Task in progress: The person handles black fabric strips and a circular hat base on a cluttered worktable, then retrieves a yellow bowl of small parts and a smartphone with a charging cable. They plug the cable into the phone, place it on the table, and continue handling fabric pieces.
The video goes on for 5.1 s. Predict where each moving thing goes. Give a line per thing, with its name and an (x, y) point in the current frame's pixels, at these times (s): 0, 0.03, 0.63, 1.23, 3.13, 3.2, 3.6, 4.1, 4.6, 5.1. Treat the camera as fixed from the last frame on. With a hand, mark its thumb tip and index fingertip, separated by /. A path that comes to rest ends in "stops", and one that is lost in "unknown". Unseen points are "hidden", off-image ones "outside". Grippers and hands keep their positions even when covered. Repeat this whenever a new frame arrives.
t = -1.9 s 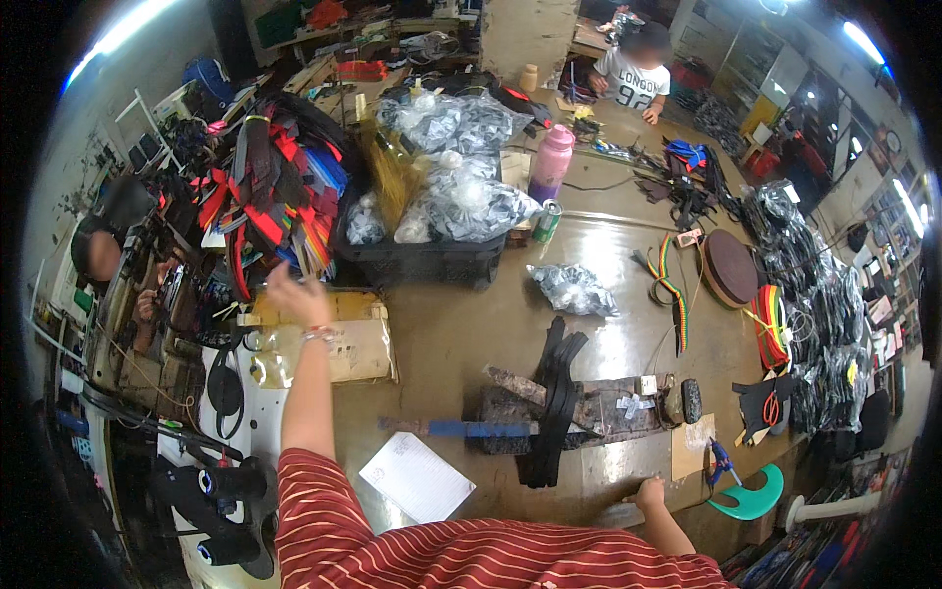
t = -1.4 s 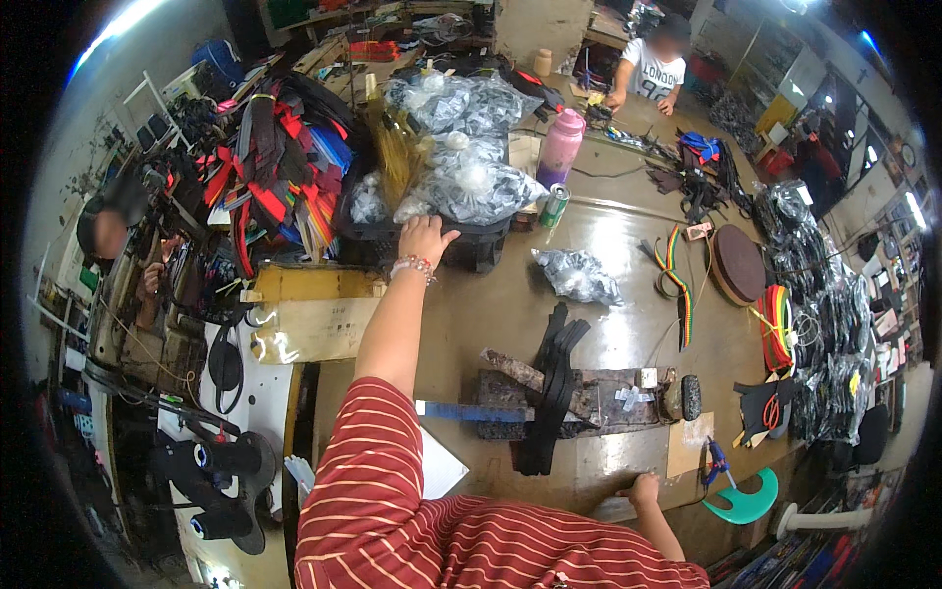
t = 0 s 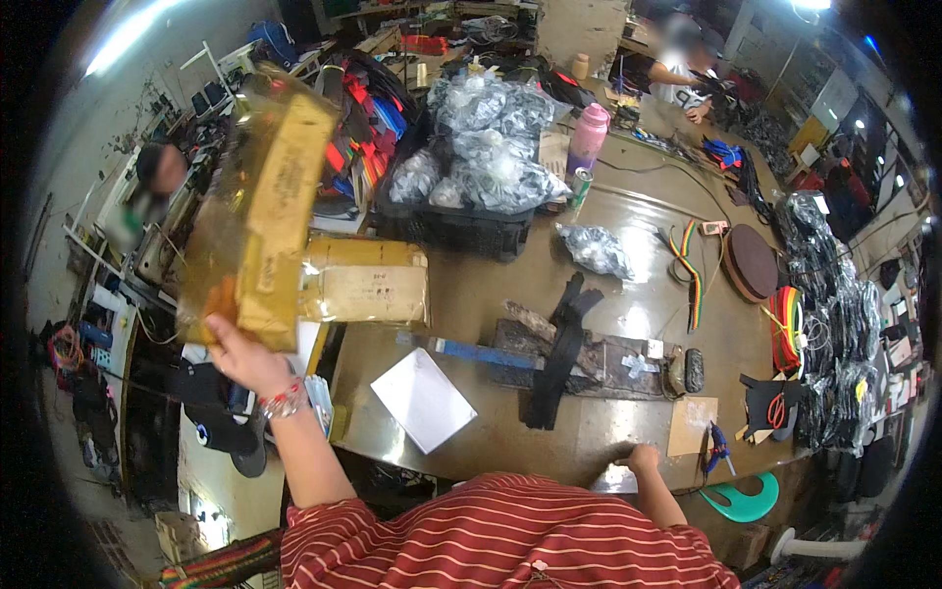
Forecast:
translucent yellow plastic template: (262, 214) (248, 220) outside hidden hidden hidden hidden hidden hidden hidden
small clear bag of labels: hidden hidden hidden hidden (456, 117) (456, 117) (462, 117) (535, 242) (691, 278) (654, 293)
left hand: (214, 310)/(221, 293) (200, 336)/(206, 316) outside unknown
right hand: (614, 467)/(636, 455) (614, 467)/(635, 454) (617, 431)/(619, 410) (619, 424)/(617, 402) (670, 347)/(670, 341) (653, 324)/(651, 316) (561, 354)/(555, 345) (561, 294)/(569, 258) (690, 303)/(707, 293) (663, 308)/(680, 296)

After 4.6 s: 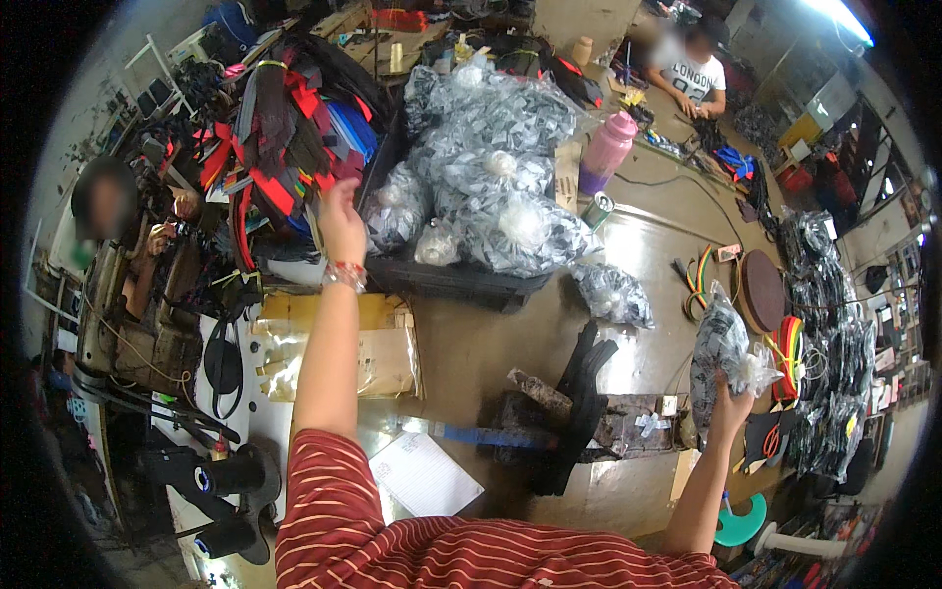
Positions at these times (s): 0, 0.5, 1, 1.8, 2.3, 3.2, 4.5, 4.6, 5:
small clear bag of labels: (724, 350) (677, 353) (679, 298) (653, 301) stops
clear bag of labels with a big knot: (521, 233) (521, 233) (521, 233) (521, 233) (663, 224) (639, 387) (622, 163) (609, 159) (531, 163)
loose knotted clear bag of labels: (493, 171) (493, 171) (493, 171) (493, 171) (493, 171) (493, 171) (401, 175) (401, 174) (414, 174)
left hand: (351, 203)/(360, 185) (409, 229)/(401, 183) (389, 223)/(396, 183) (435, 249)/(425, 213) (391, 218)/(387, 217) (474, 225)/(477, 191) (370, 219)/(351, 211) (372, 218)/(353, 211) (385, 221)/(372, 219)
right hand: (719, 375)/(735, 363) (683, 367)/(702, 353) (688, 300)/(704, 290) (568, 258)/(599, 211) (672, 254)/(669, 249) (674, 411)/(686, 390) (666, 173)/(692, 154) (655, 169)/(680, 147) (551, 193)/(579, 160)

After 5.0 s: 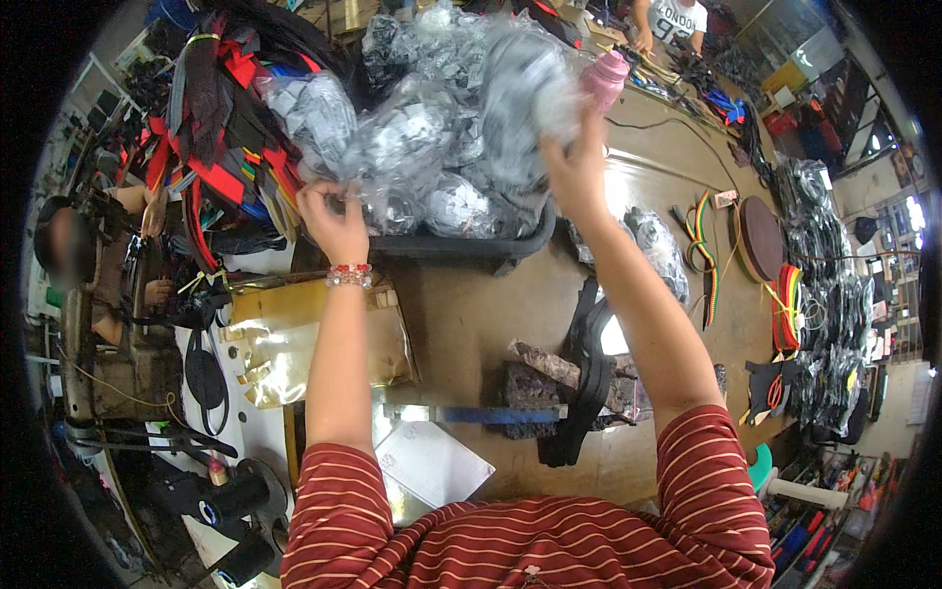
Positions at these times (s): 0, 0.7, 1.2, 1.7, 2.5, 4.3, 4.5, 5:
clear bag of labels with a big knot: (525, 106) (453, 189) (476, 163) (476, 163) hidden hidden hidden hidden
loose knotted clear bag of labels: (380, 133) (443, 130) (485, 143) (485, 143) hidden hidden hidden hidden
wide clear bag of gray labels: (453, 47) (453, 47) (502, 63) (511, 73) stops
large clear bag of white labels: hidden hidden hidden (404, 79) (409, 156) (640, 253) stops
left hand: (351, 191)/(337, 191) (427, 132)/(423, 131) (509, 104)/(497, 82) (423, 78)/(411, 88) (440, 181)/(430, 176) (484, 392)/(484, 388) (516, 467)/(517, 469) (468, 533)/(447, 531)
right hand: (545, 140)/(575, 102) (456, 236)/(447, 190) (459, 239)/(457, 188) (460, 239)/(455, 188) (558, 230)/(535, 190) (657, 421)/(649, 428) (623, 502)/(625, 505) (571, 545)/(579, 543)

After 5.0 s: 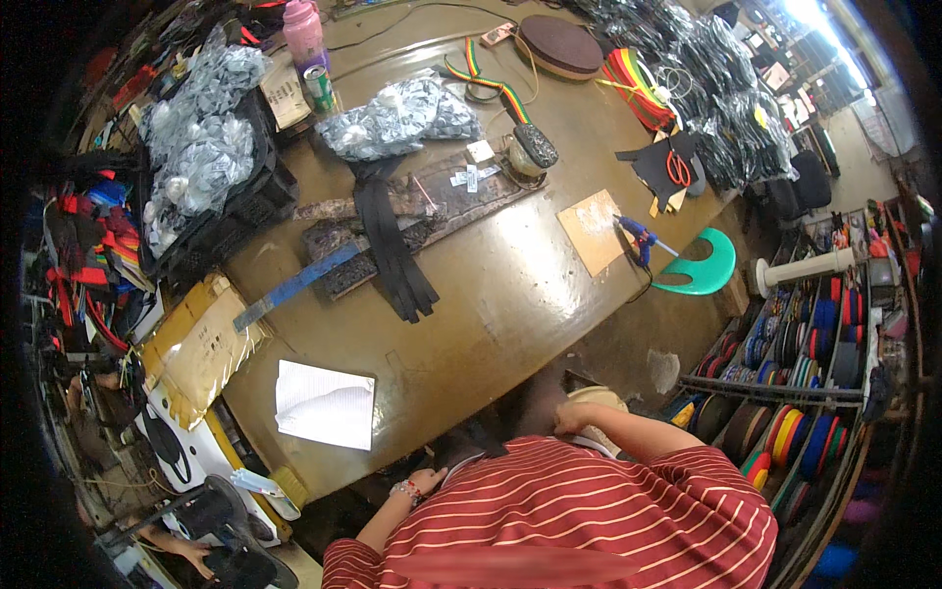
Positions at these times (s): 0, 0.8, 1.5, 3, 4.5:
left hand: (446, 469)/(434, 479) (507, 396)/(494, 393) (493, 384)/(481, 380) outside outside
right hand: (552, 433)/(563, 426) (576, 318)/(571, 305) (573, 333)/(565, 302) (449, 371)/(411, 392) (452, 370)/(415, 390)

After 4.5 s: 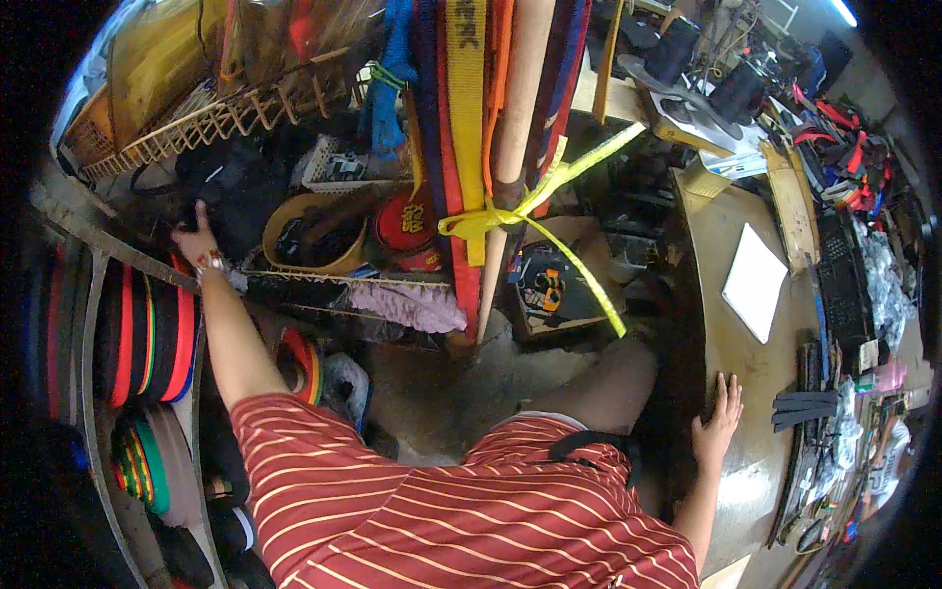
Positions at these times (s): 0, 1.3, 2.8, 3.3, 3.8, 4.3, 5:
yellow bowl of small parts: (315, 236) (315, 236) (418, 374) (692, 428) (750, 481) stops
wooden-handled hammer: hidden (268, 179) hidden hidden hidden (250, 178) (758, 336)
left hand: (208, 203)/(179, 225) (279, 175)/(274, 160) (355, 287)/(359, 280) (529, 426)/(548, 400) (360, 147)/(362, 129) (282, 167)/(268, 160) (760, 355)/(760, 356)
right hand: (703, 421)/(723, 376) (700, 419)/(722, 375) (652, 432)/(677, 391) (721, 462)/(736, 423) (764, 510)/(778, 497) (790, 505)/(805, 491) (737, 561)/(748, 554)

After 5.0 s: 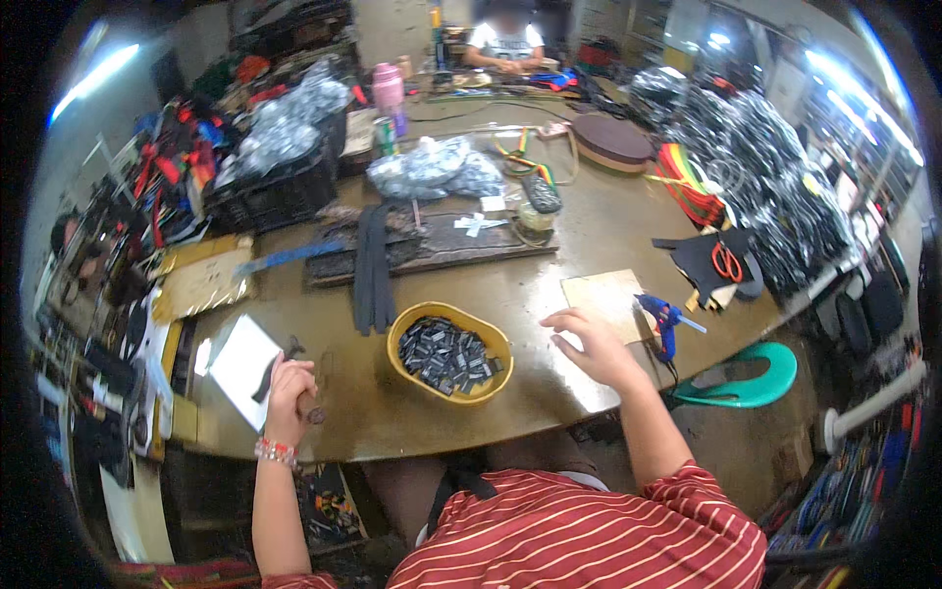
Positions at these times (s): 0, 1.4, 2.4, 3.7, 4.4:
wooden-handled hammer: (291, 383) (327, 336) stops
green plastic chair: (743, 378) (744, 465) (773, 483) stops
left hand: (304, 388)/(302, 393) (532, 384)/(560, 368) (499, 544)/(497, 562) (577, 361)/(583, 362) (578, 365)/(583, 367)
right hand: (559, 337)/(551, 322) (773, 506)/(766, 501) (689, 364)/(678, 363) (717, 420)/(741, 402) (743, 382)/(755, 376)

